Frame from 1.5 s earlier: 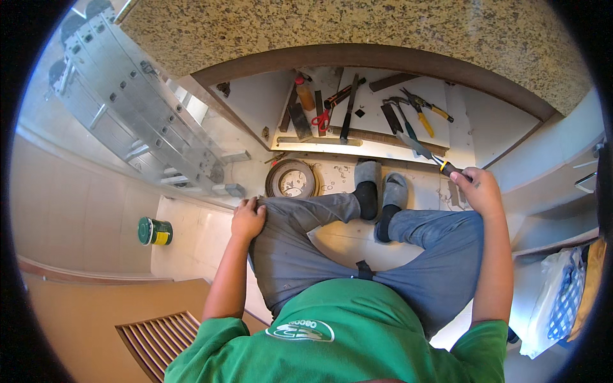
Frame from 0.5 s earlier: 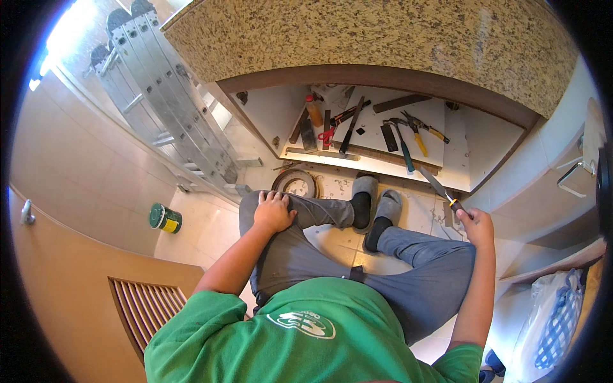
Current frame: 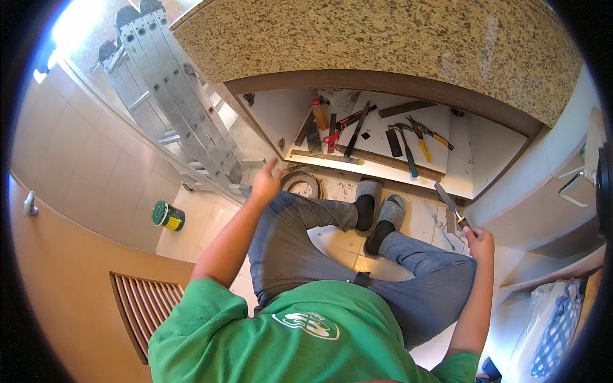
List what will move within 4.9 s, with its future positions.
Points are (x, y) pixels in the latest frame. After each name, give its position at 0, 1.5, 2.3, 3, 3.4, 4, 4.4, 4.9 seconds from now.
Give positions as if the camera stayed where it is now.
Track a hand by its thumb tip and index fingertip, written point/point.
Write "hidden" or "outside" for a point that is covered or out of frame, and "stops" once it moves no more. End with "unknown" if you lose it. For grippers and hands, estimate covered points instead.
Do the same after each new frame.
left hand: (282, 168)/(275, 156) (259, 81)/(277, 83) (251, 86)/(269, 75) (231, 93)/(244, 88) (274, 83)/(288, 88) (350, 94)/(356, 93) (378, 94)/(387, 88) (351, 176)/(341, 186)

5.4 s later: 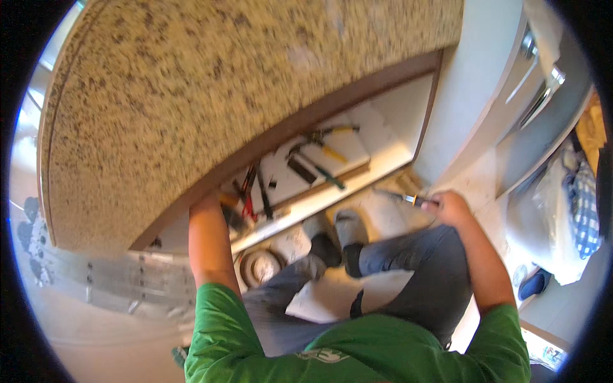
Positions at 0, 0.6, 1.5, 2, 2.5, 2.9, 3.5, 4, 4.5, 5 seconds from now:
chisel with black and yellow handle: (404, 197) (406, 198) (408, 193) (406, 188) (350, 229) (329, 217) (328, 174) (336, 166) (338, 159) (339, 151)
left hand: (196, 148)/(200, 151) (211, 151)/(214, 156) (250, 139)/(257, 144) (301, 276)/(300, 287) (322, 277)/(325, 271) (290, 212)/(303, 204) (295, 155)/(317, 159) (297, 148)/(320, 153) (300, 143)/(329, 150) (300, 134)/(326, 143)
right hand: (424, 209)/(435, 208) (423, 207)/(434, 205) (425, 202)/(437, 203) (423, 200)/(432, 209) (371, 258)/(375, 253) (364, 251)/(368, 238) (368, 194)/(384, 185) (379, 179)/(399, 176) (385, 172)/(402, 167) (384, 159)/(405, 157)

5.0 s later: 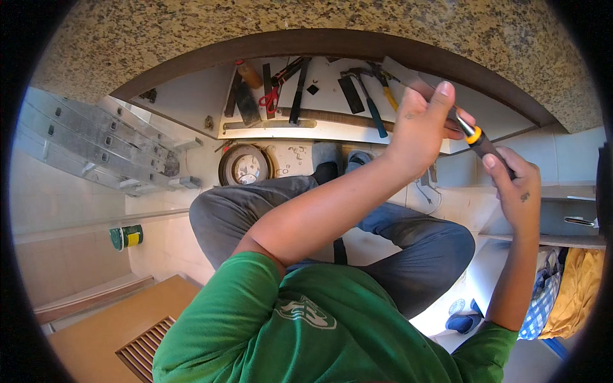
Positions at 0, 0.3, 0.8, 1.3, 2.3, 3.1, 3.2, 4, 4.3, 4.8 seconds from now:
chisel with black and yellow handle: (457, 119) (447, 116) (450, 116) (436, 108) (377, 109) (475, 121) (477, 122) (466, 112) (486, 124) (481, 123)
left hand: (448, 79)/(452, 103) (438, 78)/(446, 100) (431, 76)/(444, 99) (422, 70)/(437, 93) (357, 81)/(369, 99) (473, 90)/(475, 108) (473, 89)/(474, 106) (457, 80)/(460, 93) (478, 90)/(477, 108) (472, 89)/(471, 101)
right hand: (486, 156)/(491, 166) (482, 154)/(488, 166) (478, 148)/(485, 160) (473, 147)/(482, 158) (422, 156)/(431, 143) (502, 156)/(515, 168) (501, 155)/(514, 167) (491, 145)/(511, 156) (507, 156)/(518, 167) (500, 153)/(514, 166)

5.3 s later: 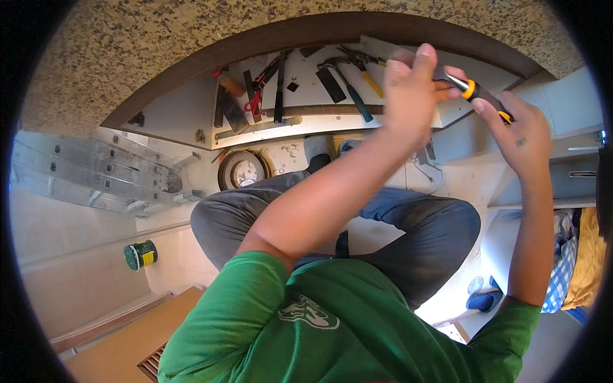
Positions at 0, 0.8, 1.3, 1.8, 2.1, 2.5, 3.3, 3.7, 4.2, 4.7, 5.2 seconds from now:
chisel with black and yellow handle: (446, 77) (440, 82) (412, 76) (444, 90) (437, 83) (434, 82) (441, 80) (412, 87) (432, 83) (434, 80) (418, 77)
left hand: (423, 42)/(425, 57) (420, 48)/(426, 64) (388, 44)/(407, 61) (431, 62)/(438, 80) (423, 51)/(434, 72) (426, 50)/(434, 69) (419, 46)/(431, 66) (391, 63)/(409, 80) (416, 51)/(434, 73) (416, 51)/(433, 74) (402, 46)/(420, 66)
right hand: (478, 106)/(500, 114) (469, 109)/(492, 119) (445, 99)/(475, 110) (470, 118)/(490, 130) (468, 110)/(491, 124) (466, 107)/(492, 122) (462, 105)/(485, 115) (444, 113)/(469, 121) (465, 109)/(490, 123) (457, 106)/(486, 118) (455, 104)/(481, 113)

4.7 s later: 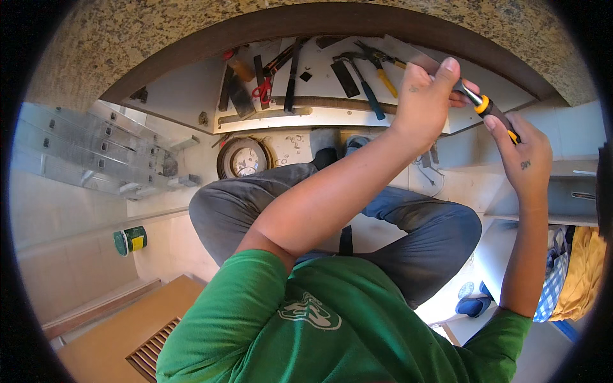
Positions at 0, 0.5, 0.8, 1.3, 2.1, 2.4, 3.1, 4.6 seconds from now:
chisel with black and yellow handle: (464, 89) (449, 84) (441, 82) (385, 104) (444, 184) (443, 185) (441, 183) (429, 187)
left hand: (453, 59)/(463, 83) (441, 52)/(452, 74) (429, 50)/(442, 71) (360, 110)/(368, 116) (289, 96)/(307, 105) (343, 194)/(341, 187) (362, 82)/(361, 42) (418, 162)/(406, 132)
right hand: (481, 117)/(504, 132) (479, 115)/(500, 126) (474, 111)/(498, 126) (421, 128)/(448, 132) (450, 209)/(442, 221) (442, 216)/(440, 222) (440, 215)/(439, 222) (432, 220)/(431, 224)

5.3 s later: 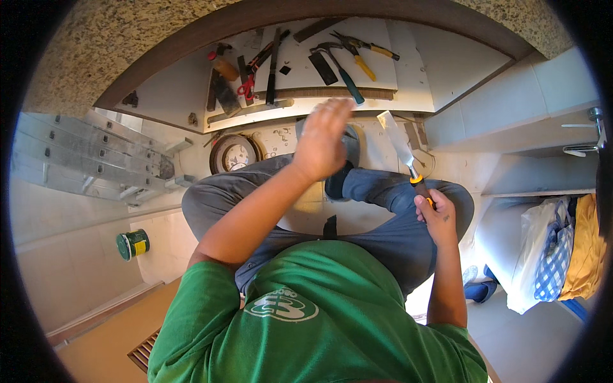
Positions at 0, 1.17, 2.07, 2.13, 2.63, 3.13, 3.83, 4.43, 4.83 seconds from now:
chisel with black and yellow handle: (410, 165) (432, 155) (426, 159) (427, 159) (423, 164) stops
left hand: (340, 140)/(355, 111) (191, 163)/(185, 165) (192, 185)/(182, 175) (191, 179)/(173, 161) (306, 198)/(311, 175) (333, 182)/(338, 160) (319, 203)/(303, 202) (313, 227)/(330, 191) (306, 222)/(318, 194)
right hand: (416, 197)/(418, 201) (435, 186)/(432, 192) (429, 188)/(429, 196) (429, 189)/(429, 196) (426, 194)/(426, 201) stops

